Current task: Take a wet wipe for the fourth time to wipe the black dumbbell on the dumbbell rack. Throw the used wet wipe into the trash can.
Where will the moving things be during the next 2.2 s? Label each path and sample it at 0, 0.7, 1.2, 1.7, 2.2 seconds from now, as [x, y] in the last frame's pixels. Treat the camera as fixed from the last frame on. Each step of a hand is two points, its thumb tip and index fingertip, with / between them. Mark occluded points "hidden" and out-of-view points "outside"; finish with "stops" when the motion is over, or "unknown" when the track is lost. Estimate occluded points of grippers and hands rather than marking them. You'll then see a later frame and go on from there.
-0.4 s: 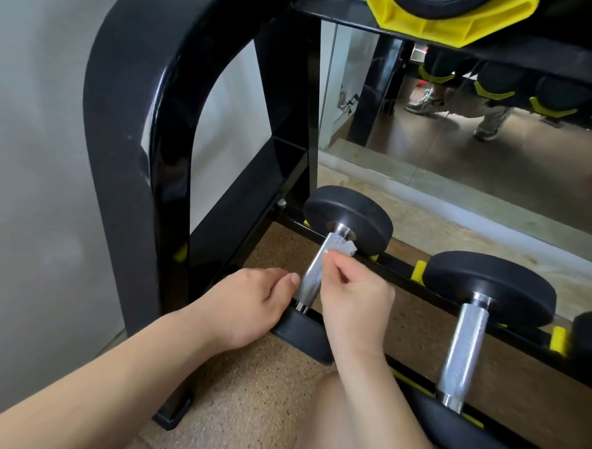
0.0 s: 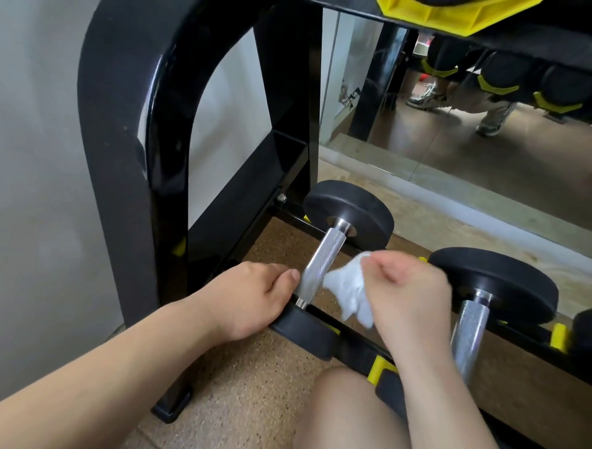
white wet wipe: [352, 288] [337, 239] [323, 272] hidden hidden
left hand: [296, 268]/[292, 288] [298, 268]/[294, 287] [287, 262]/[294, 251] unknown
right hand: [369, 261]/[363, 262] [310, 258]/[305, 264] [335, 247]/[327, 241] unknown

